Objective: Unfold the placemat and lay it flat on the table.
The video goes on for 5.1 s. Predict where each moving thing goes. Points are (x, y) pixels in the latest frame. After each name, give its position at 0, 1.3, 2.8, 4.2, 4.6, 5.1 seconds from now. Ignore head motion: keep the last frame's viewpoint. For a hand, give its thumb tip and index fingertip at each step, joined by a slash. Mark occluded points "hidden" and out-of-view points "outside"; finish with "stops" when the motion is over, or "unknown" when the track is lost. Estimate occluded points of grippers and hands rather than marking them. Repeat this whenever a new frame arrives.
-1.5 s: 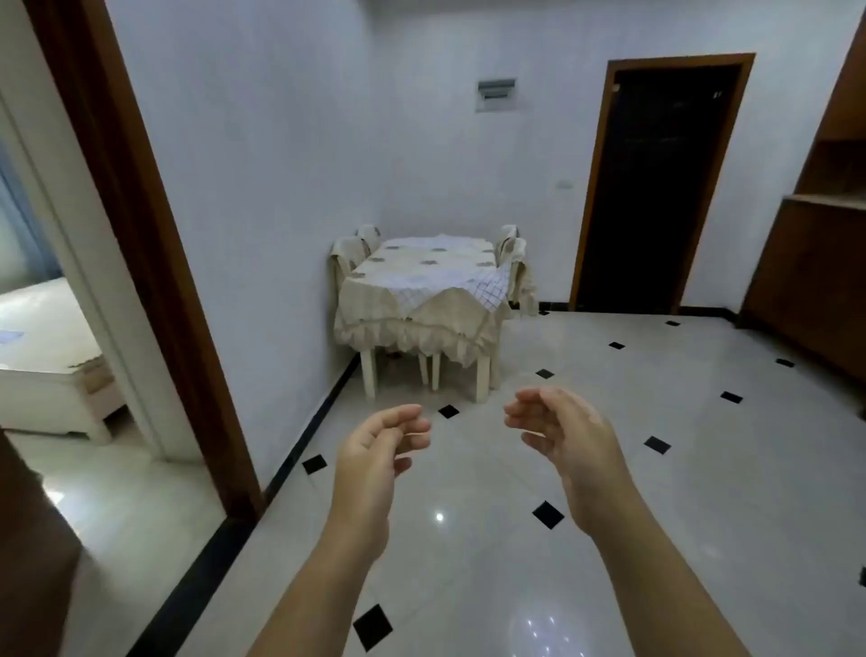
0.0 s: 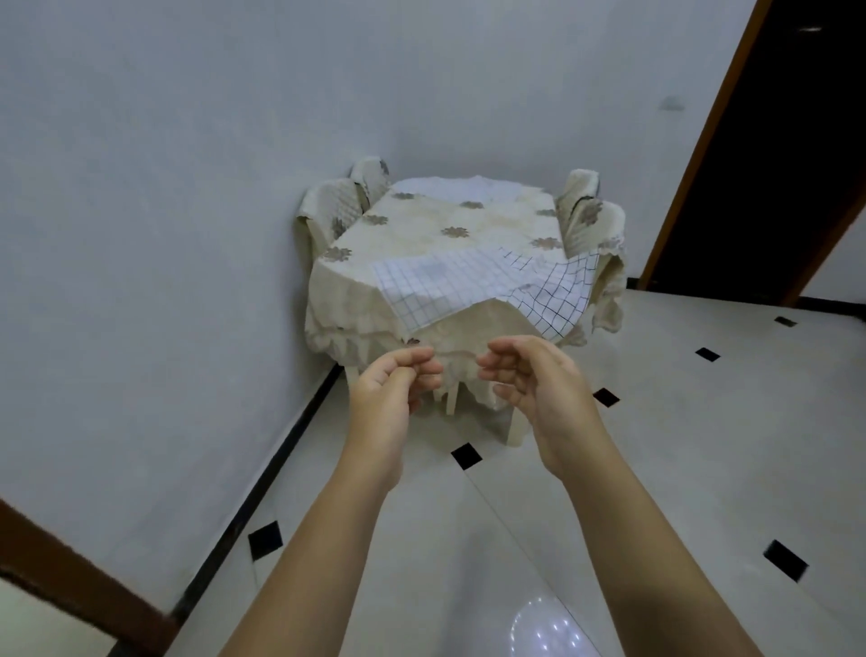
white grid-patterned placemat: (444, 284) (444, 284) (448, 290) (422, 254) (423, 244) (425, 241)
left hand: (411, 371)/(434, 352) (412, 208)/(421, 203) (438, 265)/(436, 259) (386, 240)/(385, 248) (385, 236)/(384, 240) (388, 210)/(397, 217)
right hand: (508, 341)/(487, 344) (452, 201)/(448, 198) (506, 280)/(522, 290) (476, 213)/(471, 214) (461, 202)/(459, 203) (465, 212)/(461, 208)

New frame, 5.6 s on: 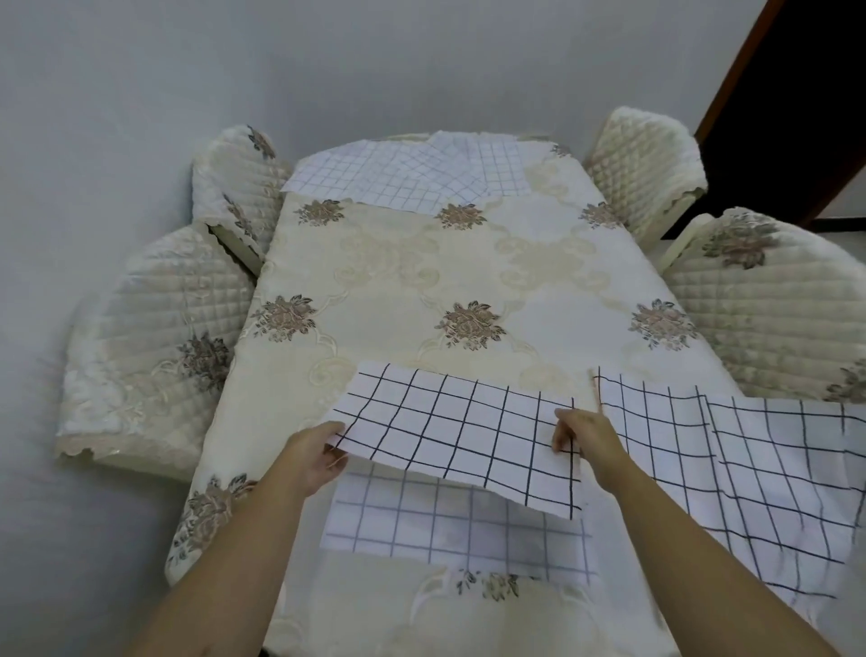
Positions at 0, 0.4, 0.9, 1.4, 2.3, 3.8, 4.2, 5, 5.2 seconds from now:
white grid-patterned placemat: (463, 461) (464, 470) (461, 479) stops
left hand: (348, 431)/(343, 433) (350, 487)/(346, 481) (342, 489)/(319, 495) (341, 498)/(324, 504) (450, 419)/(444, 385) (457, 418)/(449, 411) (460, 422)/(452, 408) (420, 414)/(412, 410) (444, 398)/(435, 385)
right hand: (559, 412)/(559, 441) (561, 453)/(574, 439) (573, 479)/(584, 459) (572, 480)/(576, 473) (460, 408)/(466, 389) (468, 432)/(472, 417) (474, 407)/(477, 402) (526, 410)/(532, 410) (488, 408)/(500, 398)

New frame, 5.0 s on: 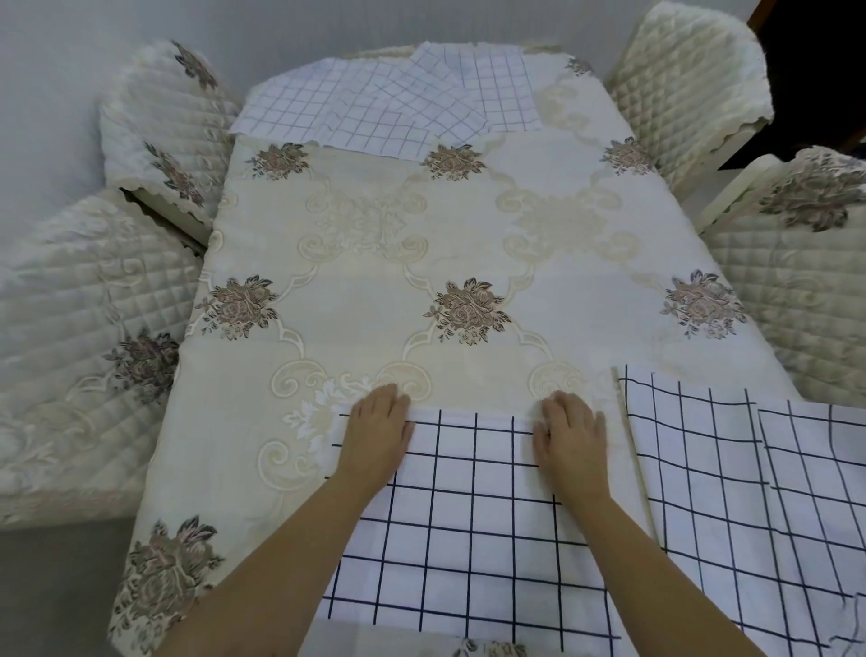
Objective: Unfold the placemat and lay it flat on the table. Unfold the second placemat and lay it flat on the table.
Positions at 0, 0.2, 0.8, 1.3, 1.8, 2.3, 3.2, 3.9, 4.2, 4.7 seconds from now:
white grid-patterned placemat: (463, 515) (463, 515) (452, 515) (388, 518) (285, 475) (260, 439) stops
left hand: (407, 430)/(398, 422) (436, 411)/(425, 391) (407, 397)/(397, 400) (279, 426)/(294, 412) (266, 356)/(280, 349) (322, 379)/(326, 335) (272, 469)/(267, 443) (251, 490)/(257, 465) (343, 462)/(358, 447) (531, 514)/(545, 503)
right hand: (536, 425)/(542, 421) (490, 421)/(504, 406) (506, 409)/(513, 419) (453, 413)/(446, 415) (384, 439)/(381, 438) (353, 468)/(351, 467) (324, 461)/(354, 419) (314, 486)/(344, 448) (380, 469)/(396, 431) (595, 502)/(591, 475)

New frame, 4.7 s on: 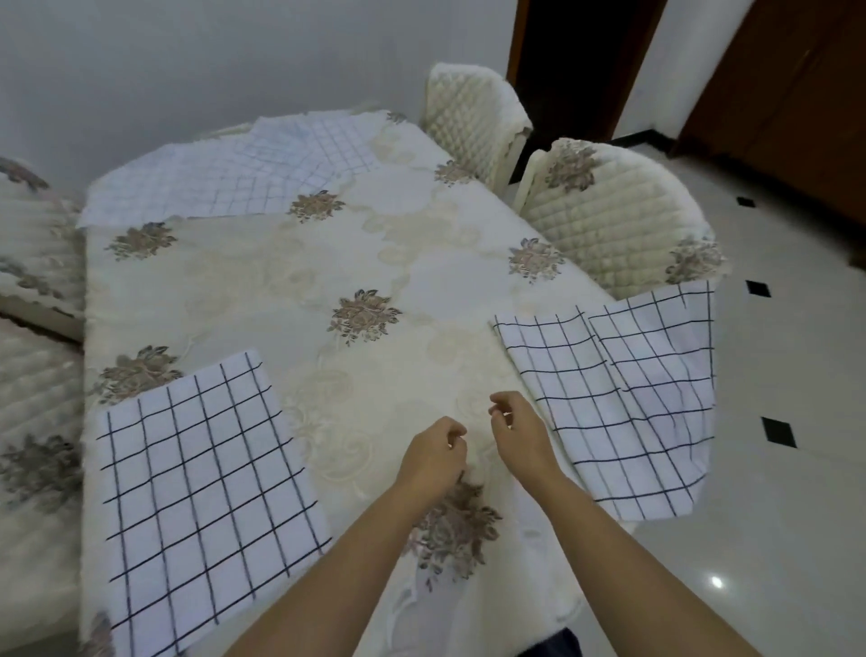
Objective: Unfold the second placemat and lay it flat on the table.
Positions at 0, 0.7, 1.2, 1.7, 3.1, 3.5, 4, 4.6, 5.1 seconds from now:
white grid-patterned placemat: (617, 396) (616, 395) (613, 395) (605, 397) (497, 435) stops
left hand: (457, 435)/(467, 427) (564, 407)/(536, 395) (587, 403)/(581, 396) (595, 392)/(587, 387) (431, 443)/(444, 456) (442, 464)/(438, 470) (437, 462)/(436, 473) (437, 463)/(435, 478) (451, 480)/(438, 481)
right hand: (498, 406)/(491, 391) (614, 379)/(608, 371) (616, 381)/(620, 385) (588, 370)/(590, 372) (541, 404)/(541, 410) (555, 400)/(565, 390) (548, 423)/(560, 418) (562, 421)/(570, 415) (566, 417)/(576, 410)

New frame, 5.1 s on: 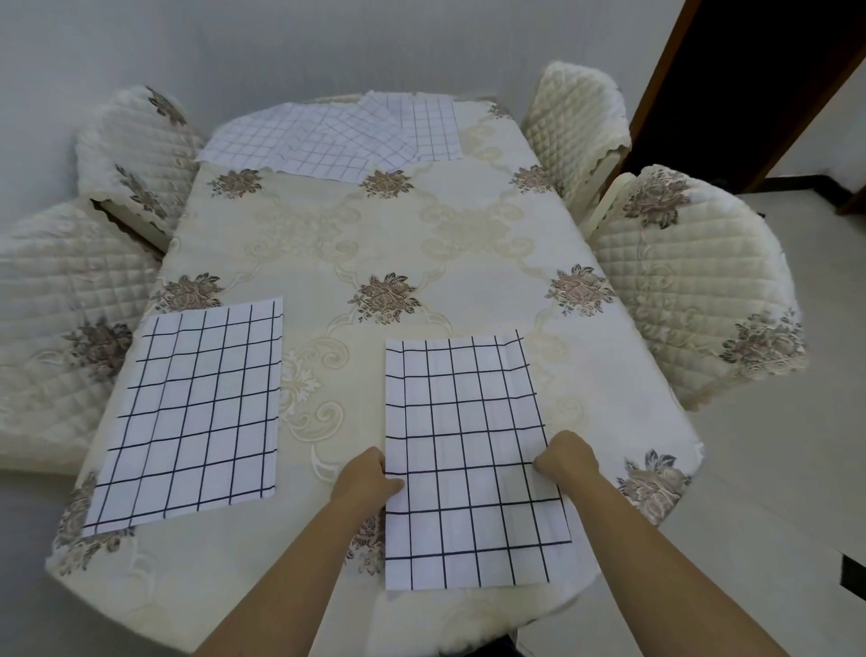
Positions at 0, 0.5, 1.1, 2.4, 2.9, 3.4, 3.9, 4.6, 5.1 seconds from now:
white grid-patterned placemat: (468, 455) (469, 456) (465, 455) (540, 364) stops
left hand: (401, 479)/(385, 474) (400, 479)/(383, 476) (399, 478)/(381, 474) (469, 383)/(469, 381) (480, 371)/(468, 356) (494, 380)/(470, 354) (497, 380)/(475, 350) (476, 368)/(457, 344) (487, 370)/(458, 344)
right hand: (543, 462)/(552, 458) (547, 462)/(561, 453) (536, 462)/(542, 462) (609, 363)/(607, 358) (549, 359)/(544, 337) (474, 328)/(465, 333) (470, 304)/(465, 280) (458, 309)/(445, 290) (512, 292)/(517, 265)

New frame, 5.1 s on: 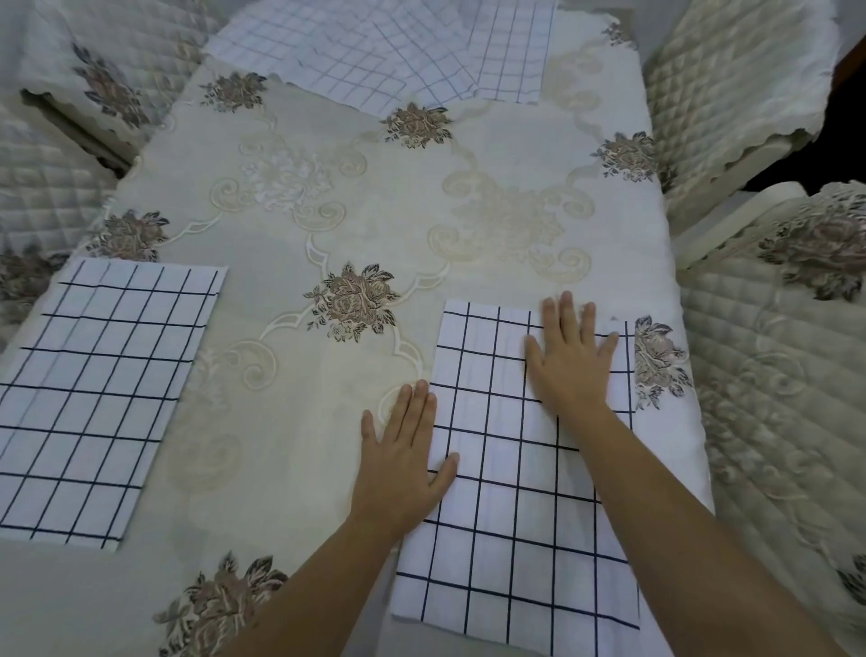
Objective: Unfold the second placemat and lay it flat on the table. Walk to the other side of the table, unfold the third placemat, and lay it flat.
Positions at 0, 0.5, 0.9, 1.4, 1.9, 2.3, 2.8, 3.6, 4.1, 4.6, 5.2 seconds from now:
left hand: (450, 451)/(427, 396) (426, 442)/(425, 401) (441, 462)/(425, 412) (437, 479)/(425, 434) (434, 538)/(430, 479) (437, 546)/(431, 499) (448, 537)/(444, 487) (396, 613)/(430, 605) outside outside outside
right hand: (531, 336)/(552, 296) (448, 431)/(456, 402) (499, 445)/(514, 403) (534, 462)/(552, 421) (481, 535)/(500, 481) (566, 549)/(587, 500) (477, 549)/(486, 492) (586, 627)/(554, 600) outside outside outside

